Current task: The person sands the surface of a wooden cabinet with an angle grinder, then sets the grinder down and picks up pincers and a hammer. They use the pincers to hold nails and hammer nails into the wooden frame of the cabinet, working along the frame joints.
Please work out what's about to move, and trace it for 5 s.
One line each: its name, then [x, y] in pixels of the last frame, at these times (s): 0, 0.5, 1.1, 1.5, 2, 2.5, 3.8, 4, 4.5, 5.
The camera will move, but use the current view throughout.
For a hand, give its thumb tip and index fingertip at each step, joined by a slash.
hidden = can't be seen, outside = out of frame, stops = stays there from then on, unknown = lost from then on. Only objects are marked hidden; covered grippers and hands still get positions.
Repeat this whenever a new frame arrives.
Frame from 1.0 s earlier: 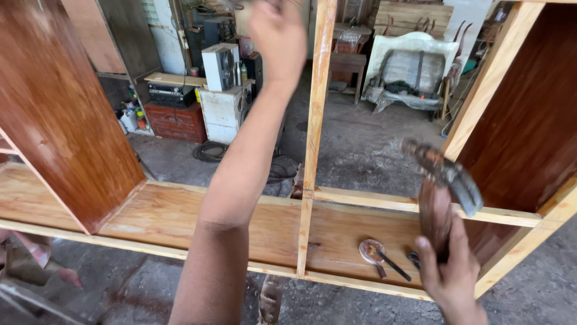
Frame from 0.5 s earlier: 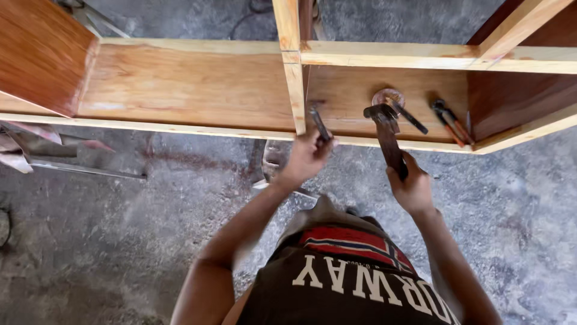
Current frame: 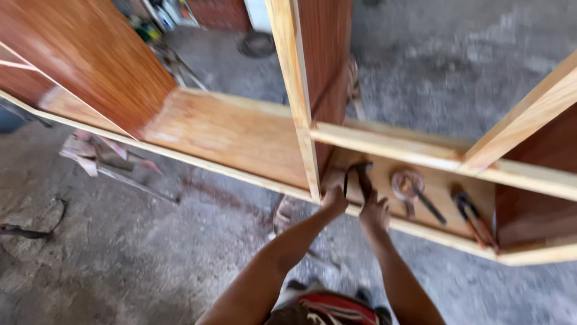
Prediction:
claw hammer with dark wooden handle: [364, 182] [371, 192] [336, 177] stops
pincers with orange handles: [472, 218] [472, 218] [472, 218] [461, 215] [487, 235] outside hidden hidden hidden hidden
left hand: [347, 194]/[342, 186] [342, 204]/[333, 209] [403, 169]/[409, 161] [406, 124]/[386, 127] [433, 184]/[434, 163] outside unknown
right hand: [366, 199]/[376, 184] [365, 204]/[373, 203] [425, 206]/[429, 202] [444, 224]/[471, 217] [480, 233]/[479, 239] outside unknown

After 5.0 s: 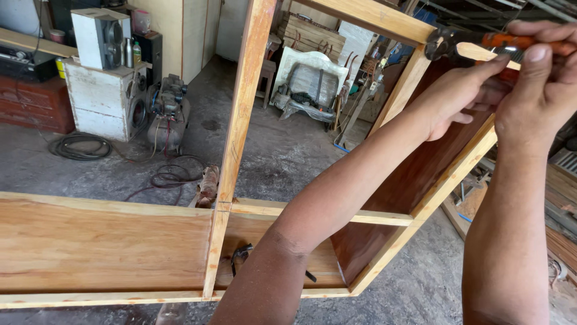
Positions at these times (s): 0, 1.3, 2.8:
pincers with orange handles: [491, 51] [472, 55] [507, 57]
left hand: [501, 60]/[512, 86] [527, 64]/[525, 26] [519, 23]/[522, 2]
right hand: [534, 53]/[534, 44] [538, 76]/[527, 56] [526, 45]/[492, 47]

